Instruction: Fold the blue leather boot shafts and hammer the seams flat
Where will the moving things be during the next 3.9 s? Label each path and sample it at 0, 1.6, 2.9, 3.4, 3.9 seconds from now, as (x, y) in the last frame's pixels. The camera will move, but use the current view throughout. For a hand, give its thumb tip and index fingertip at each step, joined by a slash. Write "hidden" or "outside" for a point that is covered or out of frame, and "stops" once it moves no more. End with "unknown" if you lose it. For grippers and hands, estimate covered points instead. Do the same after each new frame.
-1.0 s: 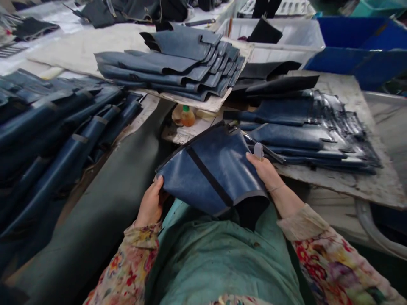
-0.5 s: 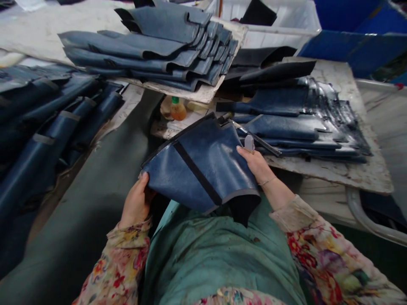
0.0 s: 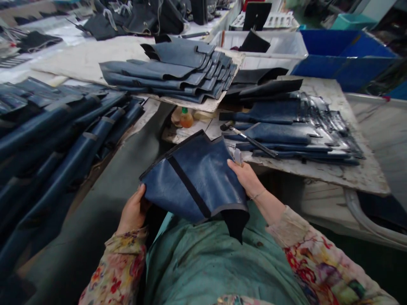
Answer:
blue leather boot shaft with black stripe: (193, 180) (188, 161) (208, 189) (208, 190) (223, 194)
small gray plastic scraper: (238, 157) (240, 138) (254, 169) (243, 142) (241, 149)
right hand: (227, 159)/(225, 165) (227, 144)/(228, 149) (249, 173)/(246, 174) (243, 150)/(239, 146) (244, 151)/(248, 158)

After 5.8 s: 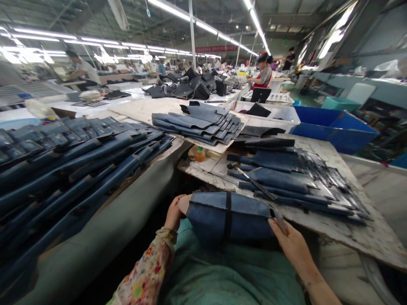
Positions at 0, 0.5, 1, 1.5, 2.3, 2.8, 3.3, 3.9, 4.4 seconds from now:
blue leather boot shaft with black stripe: (228, 216) (239, 217) (222, 215) (222, 217) (222, 214) (229, 208) (230, 213) stops
small gray plastic scraper: (280, 222) (282, 231) (282, 234) (284, 232) (272, 222) (245, 217) (238, 216) stops
right hand: (271, 223)/(269, 226) (272, 233)/(271, 225) (272, 233)/(272, 226) (280, 236)/(278, 222) (277, 239)/(272, 222) (253, 235)/(242, 216) (245, 229)/(236, 214) (245, 226)/(236, 217) (246, 226)/(236, 217)

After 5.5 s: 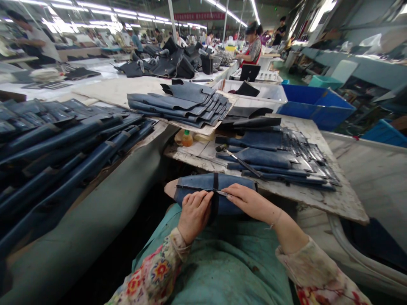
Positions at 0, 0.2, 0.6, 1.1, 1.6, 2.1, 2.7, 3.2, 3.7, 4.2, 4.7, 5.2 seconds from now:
blue leather boot shaft with black stripe: (216, 193) (215, 193) (216, 192) (215, 190) (215, 188) (214, 188) (214, 189) (216, 191) (219, 192) (215, 198) (217, 188) (224, 191)
small gray plastic scraper: (222, 193) (221, 195) (222, 192) (218, 197) (219, 194) (215, 187) (202, 190) (180, 188) (181, 189) (218, 195) hidden hidden
left hand: (208, 204)/(213, 194) (209, 202)/(213, 195) (210, 201)/(215, 195) (210, 200)/(215, 196) (209, 203)/(216, 196) (207, 202)/(214, 194) (195, 200)/(200, 192) (175, 198)/(178, 189) (177, 197)/(176, 183) (184, 201)/(192, 191) (257, 173)/(254, 170) unknown
right hand: (228, 197)/(220, 194) (227, 199)/(219, 195) (228, 195)/(220, 193) (227, 201)/(217, 198) (226, 198)/(218, 194) (222, 193)/(213, 187) (208, 196)/(200, 193) (185, 192)/(178, 189) (187, 193)/(181, 190) (229, 203)/(217, 196) (237, 209)/(226, 202) (238, 209)/(228, 200)

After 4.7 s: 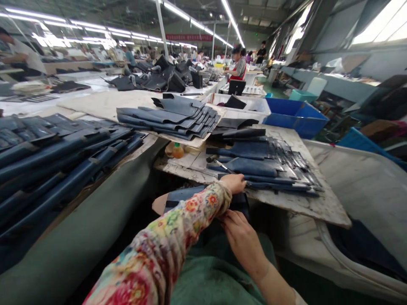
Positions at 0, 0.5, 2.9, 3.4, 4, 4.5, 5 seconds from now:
blue leather boot shaft with black stripe: (207, 202) (213, 205) (204, 209) (207, 206) (207, 207) (207, 212) (207, 212)
metal seam hammer with black handle: (224, 168) hidden (203, 222) (218, 220) (229, 219) (194, 229) (153, 232)
right hand: (227, 223)/(216, 216) (228, 223)/(217, 214) (232, 232)/(223, 219) (233, 232)/(224, 219) (233, 232)/(224, 222) (232, 234)/(224, 220) (231, 235)/(224, 220)

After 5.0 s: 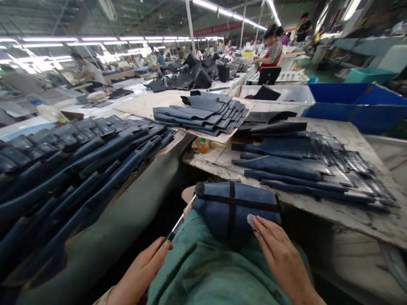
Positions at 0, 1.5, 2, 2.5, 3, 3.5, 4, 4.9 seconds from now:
blue leather boot shaft with black stripe: (233, 208) (225, 199) (178, 145) outside hidden hidden hidden hidden
blue leather boot shaft with black stripe: (189, 112) (189, 112) (189, 112) (189, 112) (189, 112) (189, 109) (187, 70) (212, 120)
tapered wooden board: (188, 194) hidden hidden (233, 200) (223, 197) hidden hidden (224, 215)
metal seam hammer with black handle: (183, 217) (206, 167) stops
small gray plastic scraper: (251, 221) (248, 178) (233, 103) hidden (241, 194) hidden hidden (396, 107)
right hand: (260, 235)/(252, 218) (236, 180)/(254, 192) (195, 115)/(199, 126) unknown

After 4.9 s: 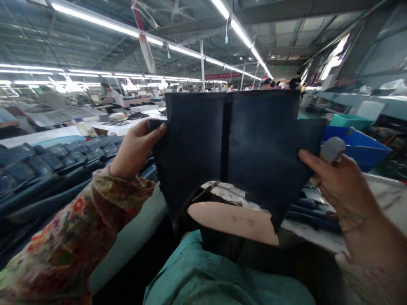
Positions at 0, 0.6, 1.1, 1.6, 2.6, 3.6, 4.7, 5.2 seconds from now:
blue leather boot shaft with black stripe: (229, 148) (206, 182) (197, 165) (235, 219) (244, 222) (240, 227) (235, 219) (232, 218)
tapered wooden board: (234, 222) (234, 222) (234, 222) (221, 216) (200, 206) stops
small gray plastic scraper: (331, 151) (247, 163) (254, 156) (280, 202) (289, 243) (285, 255) (295, 237) (270, 221)
left hand: (169, 127)/(170, 127) (165, 184)/(167, 182) (151, 169)/(153, 165) (192, 213)/(202, 216) (247, 218)/(255, 212) (254, 227)/(261, 217) (276, 231)/(277, 224) (261, 229)/(265, 221)
right hand: (298, 155)/(297, 150) (236, 170)/(252, 174) (240, 160)/(253, 167) (273, 207)/(286, 213) (282, 240)/(276, 229) (284, 255)/(279, 237) (293, 244)/(292, 226) (276, 232)/(269, 221)

